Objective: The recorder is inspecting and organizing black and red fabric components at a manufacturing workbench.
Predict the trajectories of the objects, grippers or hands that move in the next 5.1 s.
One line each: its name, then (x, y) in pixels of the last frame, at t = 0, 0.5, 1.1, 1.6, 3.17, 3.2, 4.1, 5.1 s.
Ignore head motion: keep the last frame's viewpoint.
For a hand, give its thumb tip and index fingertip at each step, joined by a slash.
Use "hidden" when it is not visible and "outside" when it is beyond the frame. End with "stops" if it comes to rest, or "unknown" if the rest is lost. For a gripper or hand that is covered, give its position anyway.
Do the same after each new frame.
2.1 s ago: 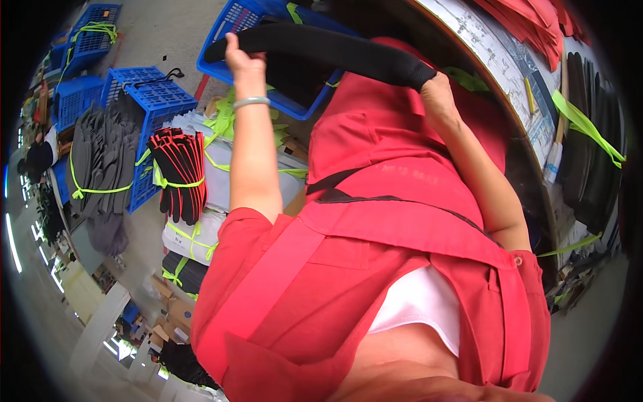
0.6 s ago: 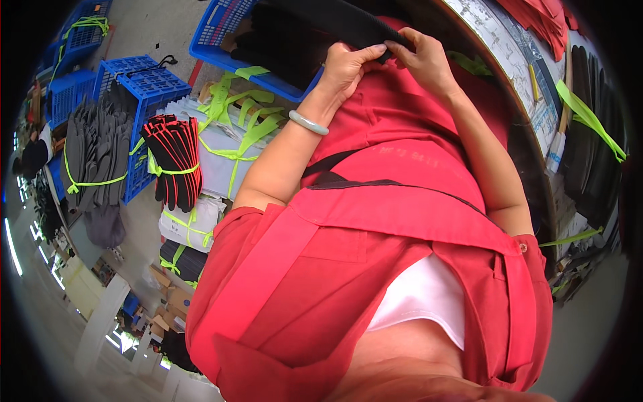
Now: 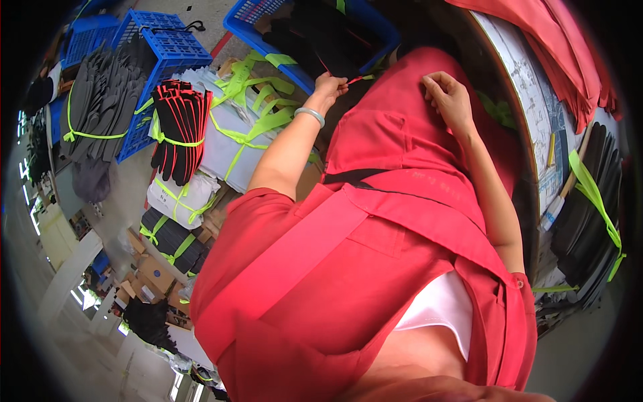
black and red padded strap: (316, 45) (332, 33) hidden hidden hidden hidden hidden hidden
red and black fabric strap sleeve: hidden hidden (525, 19) (507, 18) (501, 129) stops
gray curved foam insert: hidden hidden hidden hidden (585, 217) (586, 217) (588, 231) (589, 275)
left hand: (347, 78)/(341, 73) (361, 117)/(358, 116) (357, 59)/(359, 56) (511, 66)/(516, 71) (480, 25)/(487, 26) (480, 25)/(487, 26) (477, 24)/(484, 23) (477, 23)/(482, 22)
right hand: (425, 80)/(423, 85) (439, 85)/(435, 90) (579, 84)/(587, 81) (504, 98)/(525, 85) (574, 245)/(573, 246) (577, 250)/(575, 249) (568, 248)/(575, 256) (567, 300)/(571, 306)

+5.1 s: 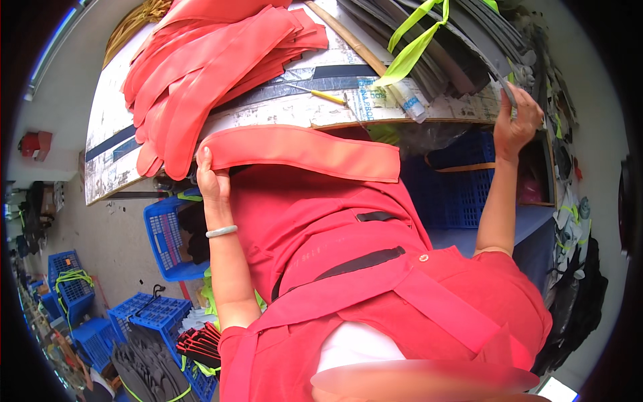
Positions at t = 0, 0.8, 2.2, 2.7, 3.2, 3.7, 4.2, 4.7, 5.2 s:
red and black fabric strap sleeve: (301, 149) (271, 130) (237, 196) (236, 163) (238, 177) (236, 182) (255, 160) (227, 161) (216, 172)
gray curved foam insert: (474, 48) (299, 157) (295, 200) (303, 203) (301, 210) (302, 210) (321, 187) (311, 192) (297, 201)
left hand: (206, 149)/(208, 138) (196, 154)/(212, 145) (186, 190)/(210, 168) (196, 191)/(205, 178) (232, 200)/(240, 193) (234, 213)/(244, 200) (252, 227)/(255, 225) (262, 187)/(262, 184) (230, 199)/(233, 191)
right hand: (504, 90)/(511, 84) (395, 156)/(396, 144) (217, 177)/(225, 161) (230, 197)/(236, 185) (236, 213)/(241, 202) (239, 218)/(245, 209) (257, 169)/(258, 168) (245, 178)/(246, 163) (231, 181)/(232, 171)

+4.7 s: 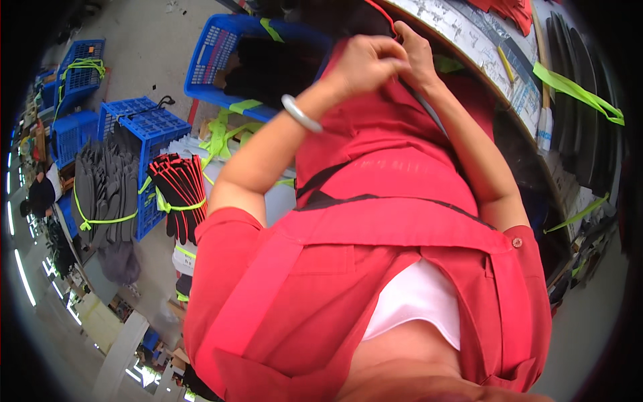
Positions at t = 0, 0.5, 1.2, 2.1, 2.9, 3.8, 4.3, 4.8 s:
red and black fabric strap sleeve: (377, 16) (379, 13) (364, 27) (346, 36) (349, 35) (345, 29) (351, 28) (344, 30)
gray curved foam insert: (430, 111) (435, 108) (400, 120) (439, 138) (427, 123) (432, 129) (422, 110) (428, 126)
left hand: (404, 66)/(404, 63) (366, 46)/(376, 42) (348, 17)/(375, 19) (349, 12)/(362, 16) (368, 23)/(369, 27) (368, 29)/(374, 30) (372, 25)/(378, 27) (365, 30)/(374, 32)
right hand: (382, 44)/(392, 34) (392, 33)/(397, 27) (371, 36)/(375, 33) (371, 80)/(367, 42) (377, 70)/(372, 59) (384, 87)/(371, 58) (377, 69)/(371, 58) (387, 89)/(376, 63)

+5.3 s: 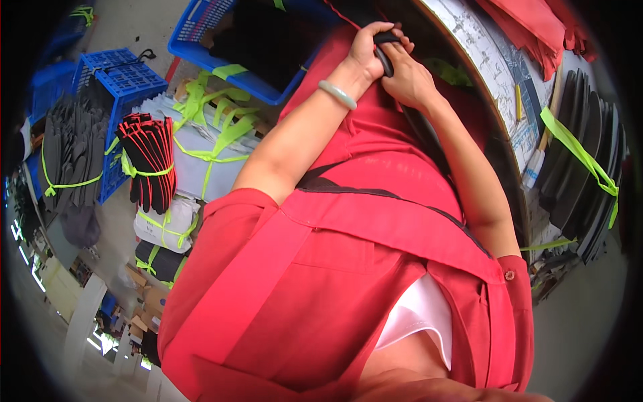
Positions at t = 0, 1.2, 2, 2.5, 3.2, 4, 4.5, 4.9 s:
red and black fabric strap sleeve: (368, 20) (371, 21) (378, 27) (379, 22) (386, 32) (385, 29) (386, 30) (387, 24)
gray curved foam insert: (422, 129) (427, 131) (424, 127) (416, 107) (393, 74) (387, 65) (389, 73) (395, 68)
left hand: (389, 22)/(397, 24) (389, 20)/(394, 22) (392, 19)/(397, 28) (397, 25)/(402, 32) (396, 25)/(402, 32) (393, 19)/(401, 26) (395, 22)/(401, 28) (401, 25)/(412, 35)
right hand: (390, 76)/(380, 43) (392, 85)/(385, 54) (396, 84)/(389, 58) (393, 67)/(385, 39) (392, 81)/(386, 51) (391, 77)/(386, 48) (389, 88)/(390, 63) (410, 72)/(395, 47)

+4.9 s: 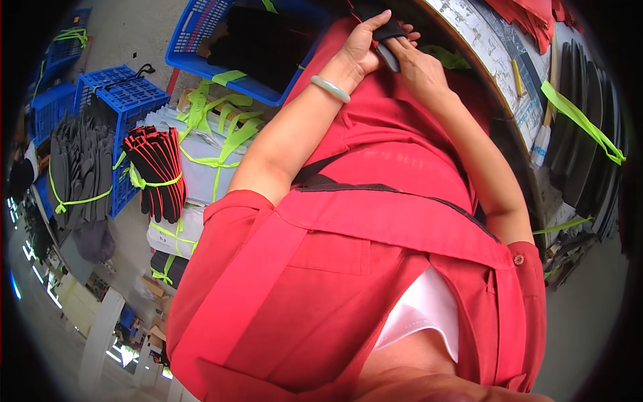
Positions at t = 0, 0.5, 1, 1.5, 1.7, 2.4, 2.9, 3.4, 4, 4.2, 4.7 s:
red and black fabric strap sleeve: (374, 14) (369, 19) (367, 10) (285, 13) (367, 15) (411, 20) (375, 5) outside (308, 5) (312, 4) (340, 12)
left hand: (388, 13)/(401, 22) (379, 14)/(385, 19) (382, 15)/(394, 20) (324, 45)/(329, 37) (378, 71)/(388, 67) (395, 20)/(412, 42) (394, 22)/(401, 18) (368, 18)/(374, 27) (352, 29)/(355, 25) (378, 55)/(382, 54) (372, 59)/(378, 59)
right hand: (404, 59)/(385, 36) (398, 63)/(385, 52) (386, 45)/(378, 36) (384, 58)/(375, 42) (384, 23)/(360, 12) outside outside (406, 35)/(407, 22) (402, 54)/(394, 63) (388, 40)/(386, 45) (379, 47)/(385, 50)

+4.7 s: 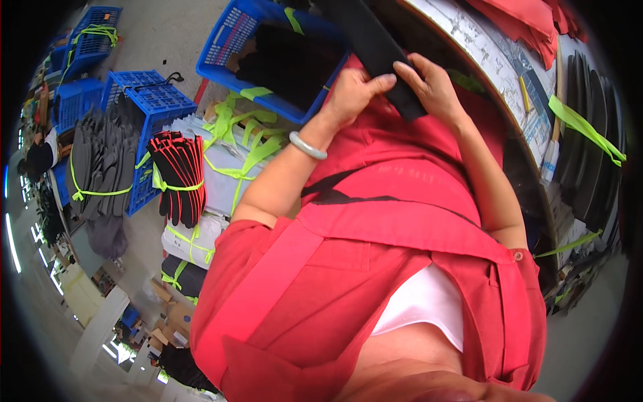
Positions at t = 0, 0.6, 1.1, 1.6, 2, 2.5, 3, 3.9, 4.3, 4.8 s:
red and black fabric strap sleeve: (364, 35) (324, 53) (324, 35) (394, 9) (425, 58) (453, 103) (455, 118) (460, 137) (458, 136) (450, 136)
left hand: (391, 79)/(396, 79) (318, 22)/(318, 23) (300, 1)/outside outside (408, 33)/(405, 22) (388, 48)/(392, 47) (414, 64)/(417, 58) (415, 75)/(412, 77) (412, 68)/(412, 70) (424, 82)/(423, 62)
right hand: (397, 67)/(403, 71) (393, 107)/(405, 110) (396, 98)/(409, 95) (415, 5)/(414, 5) (422, 24)/(425, 31) (432, 43)/(432, 48) (411, 44)/(413, 49) (401, 47)/(403, 65) (415, 45)/(407, 53) (424, 50)/(412, 47)

